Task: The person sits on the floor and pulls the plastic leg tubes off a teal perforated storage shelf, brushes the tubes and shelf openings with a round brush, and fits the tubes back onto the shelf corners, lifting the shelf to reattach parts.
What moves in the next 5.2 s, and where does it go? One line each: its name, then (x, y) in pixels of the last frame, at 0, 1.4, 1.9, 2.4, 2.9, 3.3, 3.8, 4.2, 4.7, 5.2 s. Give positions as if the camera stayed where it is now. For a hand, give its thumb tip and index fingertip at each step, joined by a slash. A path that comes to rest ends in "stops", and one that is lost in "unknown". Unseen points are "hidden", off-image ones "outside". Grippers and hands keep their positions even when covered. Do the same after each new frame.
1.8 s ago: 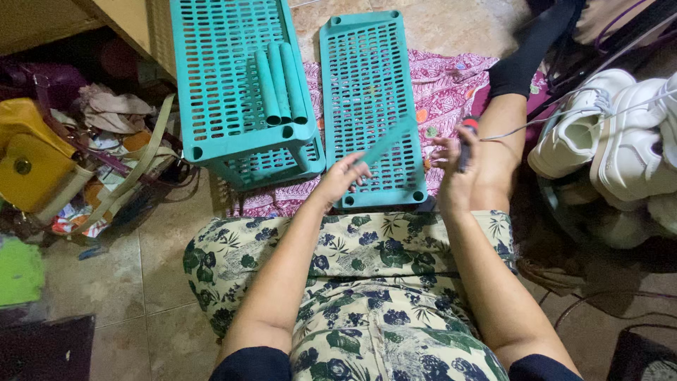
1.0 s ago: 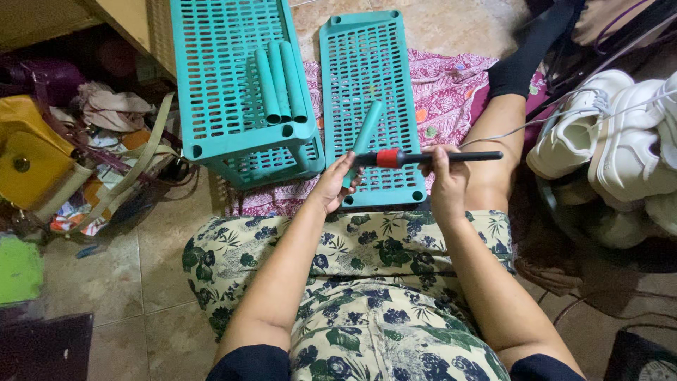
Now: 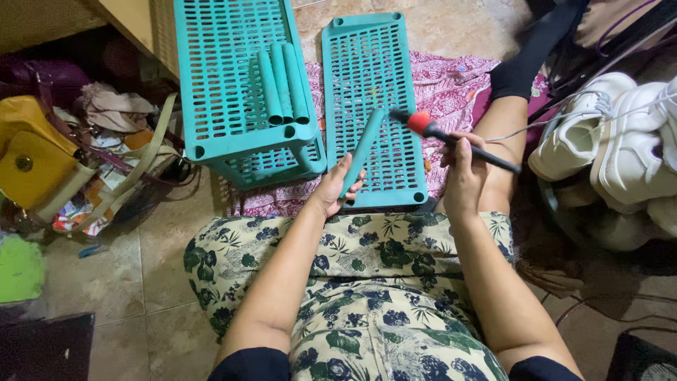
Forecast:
black round brush with red collar: (453, 141) (462, 150) (443, 144) (425, 163) (424, 159) (427, 163) (415, 159) (421, 168) (412, 161) (441, 143)
teal plastic leg tube: (361, 151) (358, 155) (362, 148) (361, 145) (359, 149) (357, 150) (357, 152) (354, 151) (350, 157) (337, 170)
left hand: (348, 153)/(363, 161) (350, 167)/(348, 149) (353, 160)/(358, 151) (361, 159)/(357, 142) (353, 155)/(358, 149) (349, 152)/(359, 147) (352, 157)/(357, 150) (351, 153)/(360, 150) (347, 154)/(354, 156) (348, 172)/(345, 168)
right hand: (463, 143)/(454, 139) (475, 135)/(461, 140) (454, 148)/(448, 137) (432, 156)/(424, 152) (433, 153)/(425, 150) (439, 153)/(428, 151) (425, 157)/(416, 151) (433, 158)/(421, 158) (424, 161)/(414, 156) (435, 162)/(431, 151)

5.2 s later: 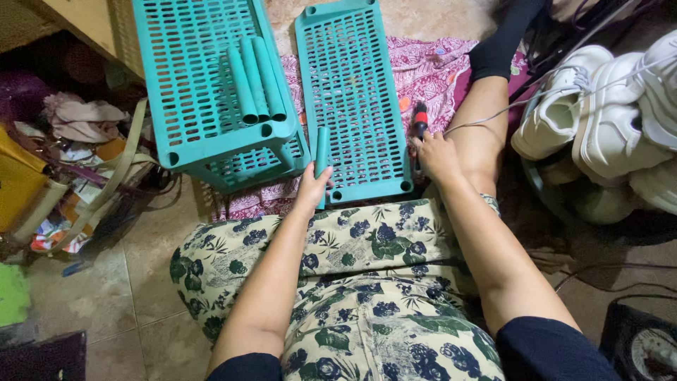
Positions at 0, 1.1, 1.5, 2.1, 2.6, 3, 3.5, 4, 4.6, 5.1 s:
teal plastic leg tube: (320, 165) (338, 161) (343, 159) (324, 168) (330, 165) (339, 165) (349, 177) (346, 179) stops
teal perforated shelf panel: (350, 102) (359, 92) (381, 58) (354, 92) (351, 98) stops
left hand: (332, 167)/(328, 162) (343, 174)/(340, 162) (350, 173)/(341, 159) (332, 166)/(329, 158) (337, 165)/(333, 166) (332, 152)/(346, 158) (349, 191)/(348, 169) (348, 191)/(346, 178) (343, 194)/(345, 184) (346, 197)/(350, 181)
right hand: (418, 149)/(414, 138) (403, 137)/(407, 136) (385, 133)/(397, 125) (343, 166)/(339, 150) (349, 178)/(345, 152) (345, 192)/(334, 170) (347, 180)/(350, 161) (344, 183)/(345, 164) (340, 188)/(347, 175) (342, 187)/(348, 175)

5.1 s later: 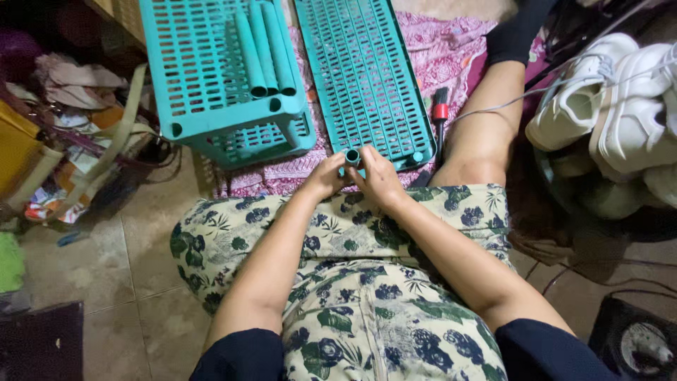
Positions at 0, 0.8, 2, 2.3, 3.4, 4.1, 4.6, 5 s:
black round brush with red collar: (439, 124) (431, 122) (427, 98) (457, 111) (413, 107) (410, 130) (426, 140) (426, 148)
teal plastic leg tube: (250, 55) (239, 49) (359, 77) (361, 75) (349, 89) (354, 89) (349, 90) (348, 98)
left hand: (352, 180)/(356, 163) (270, 84)/(240, 62) (364, 102)/(366, 87) (342, 102)/(356, 91) (329, 102)/(343, 103) (335, 103)/(350, 109) stops
right hand: (349, 169)/(357, 157) (428, 123)/(440, 106) (420, 118)/(414, 91) (433, 111)/(427, 99) (398, 114)/(394, 106) (393, 124)/(391, 115) (398, 128)/(391, 130) (399, 134)/(393, 133)

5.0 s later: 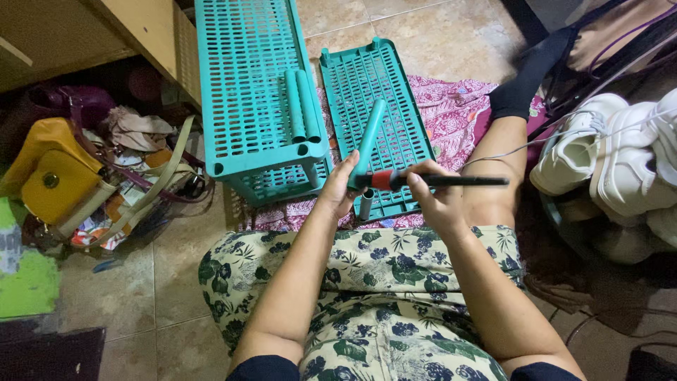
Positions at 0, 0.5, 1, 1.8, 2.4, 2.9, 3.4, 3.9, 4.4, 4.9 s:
right hand: (410, 174)/(405, 174) (410, 172)/(403, 174) (417, 167)/(409, 164) (420, 172)/(413, 171) (414, 173)/(411, 171) (415, 175)/(410, 175) (420, 174)/(417, 169) stops

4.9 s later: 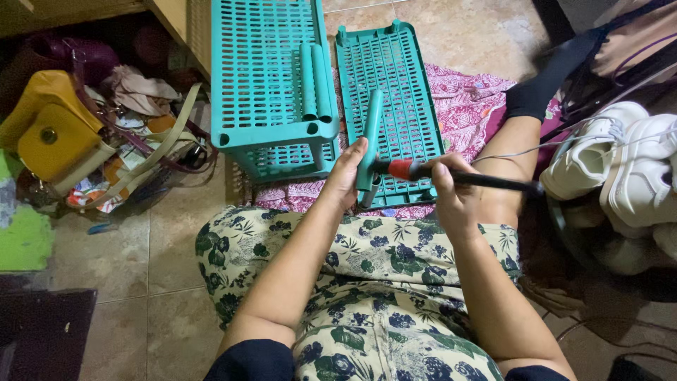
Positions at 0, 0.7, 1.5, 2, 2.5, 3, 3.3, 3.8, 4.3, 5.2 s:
black round brush with red collar: (455, 176) (437, 174) (461, 178) (459, 175) (456, 163) (470, 154) (469, 153) (467, 156) (462, 157) (449, 157)
teal plastic leg tube: (370, 140) (373, 145) (377, 155) (378, 155) (378, 156) (378, 156) (377, 158) (380, 159) (381, 159) (380, 153)
left hand: (363, 138)/(374, 142) (359, 141)/(374, 141) (375, 150)/(383, 143) (369, 150)/(380, 141) (374, 152)/(379, 141) (374, 153)/(383, 146) (370, 150)/(384, 145) (370, 151)/(386, 143) (373, 153)/(384, 144) (368, 149)/(382, 141)
right hand: (438, 161)/(428, 164) (422, 169)/(421, 165) (448, 160)/(439, 159) (446, 159)/(437, 161) (443, 157)/(440, 152) (474, 147)/(460, 146) (472, 147)/(459, 146) (472, 145)/(457, 148) (465, 146)/(453, 151) (457, 147)/(444, 151)

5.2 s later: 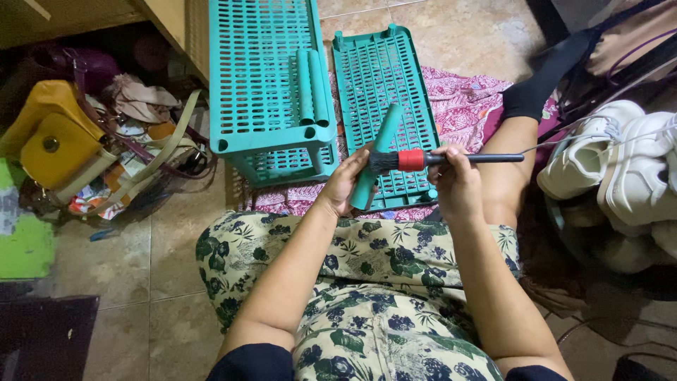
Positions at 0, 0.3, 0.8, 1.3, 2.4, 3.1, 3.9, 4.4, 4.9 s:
black round brush with red collar: (445, 159) (458, 148) (449, 155) (445, 159) (461, 147) (470, 152) (495, 153) (442, 164) (454, 155)
left hand: (364, 152)/(378, 144) (368, 156)/(382, 149) (368, 155)/(384, 144) (368, 153)/(383, 144) (363, 151)/(382, 147) (374, 163)/(375, 143) (368, 160)/(368, 139) (358, 151)/(375, 145) (360, 152)/(377, 144)
right hand: (453, 149)/(439, 153) (471, 144)/(456, 144) (460, 148)/(447, 149) (455, 147)/(443, 150) (474, 145)/(459, 144) (485, 146)/(470, 145) (500, 141)/(485, 143) (447, 155)/(436, 156) (464, 149)/(452, 149)

